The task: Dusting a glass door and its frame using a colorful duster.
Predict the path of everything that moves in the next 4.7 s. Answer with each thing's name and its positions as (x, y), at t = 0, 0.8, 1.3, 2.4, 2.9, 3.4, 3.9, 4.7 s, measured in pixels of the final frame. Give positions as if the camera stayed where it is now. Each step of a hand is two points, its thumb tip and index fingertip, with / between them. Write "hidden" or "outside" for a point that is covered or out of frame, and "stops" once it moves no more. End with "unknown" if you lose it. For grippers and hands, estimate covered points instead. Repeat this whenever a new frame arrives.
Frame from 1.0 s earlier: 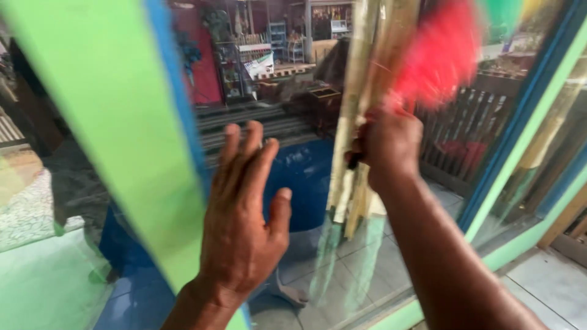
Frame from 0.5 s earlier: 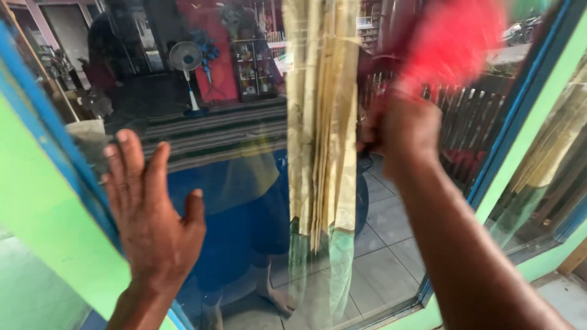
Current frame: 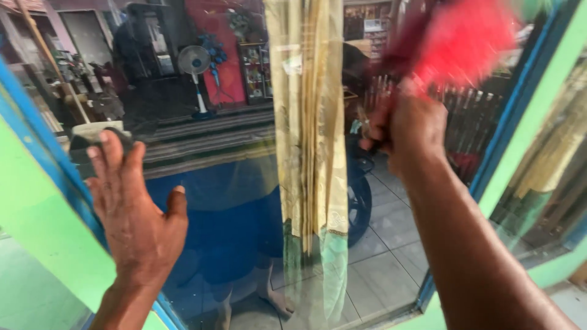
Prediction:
red, green and yellow feather duster: (477, 32) (431, 93) (214, 123) (237, 165) (236, 227) (261, 184) (309, 143) (432, 146)
left hand: (181, 191)/(139, 145) (185, 209)/(140, 162) (185, 228)/(155, 186) (137, 248)/(116, 230) (114, 231)/(105, 220) (142, 195)/(145, 187) (168, 182)/(157, 175) (205, 177)/(177, 152)
right hand: (407, 81)/(385, 105) (332, 167)/(317, 180) (324, 203)/(322, 202) (337, 211)/(339, 214) (345, 206)/(348, 213) (375, 196)/(375, 201) (397, 198)/(397, 207) (348, 221)/(340, 233)

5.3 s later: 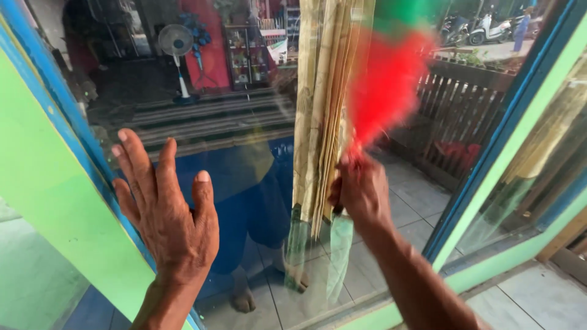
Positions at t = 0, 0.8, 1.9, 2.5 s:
red, green and yellow feather duster: (396, 46) (383, 221) (241, 216) (249, 131)
left hand: (204, 176)/(171, 141) (194, 198)/(167, 159) (120, 209)/(114, 199) (175, 204)/(159, 200)
right hand: (348, 165)/(341, 176) (316, 211)/(307, 215) (349, 201)/(350, 205) (366, 179)/(364, 187)

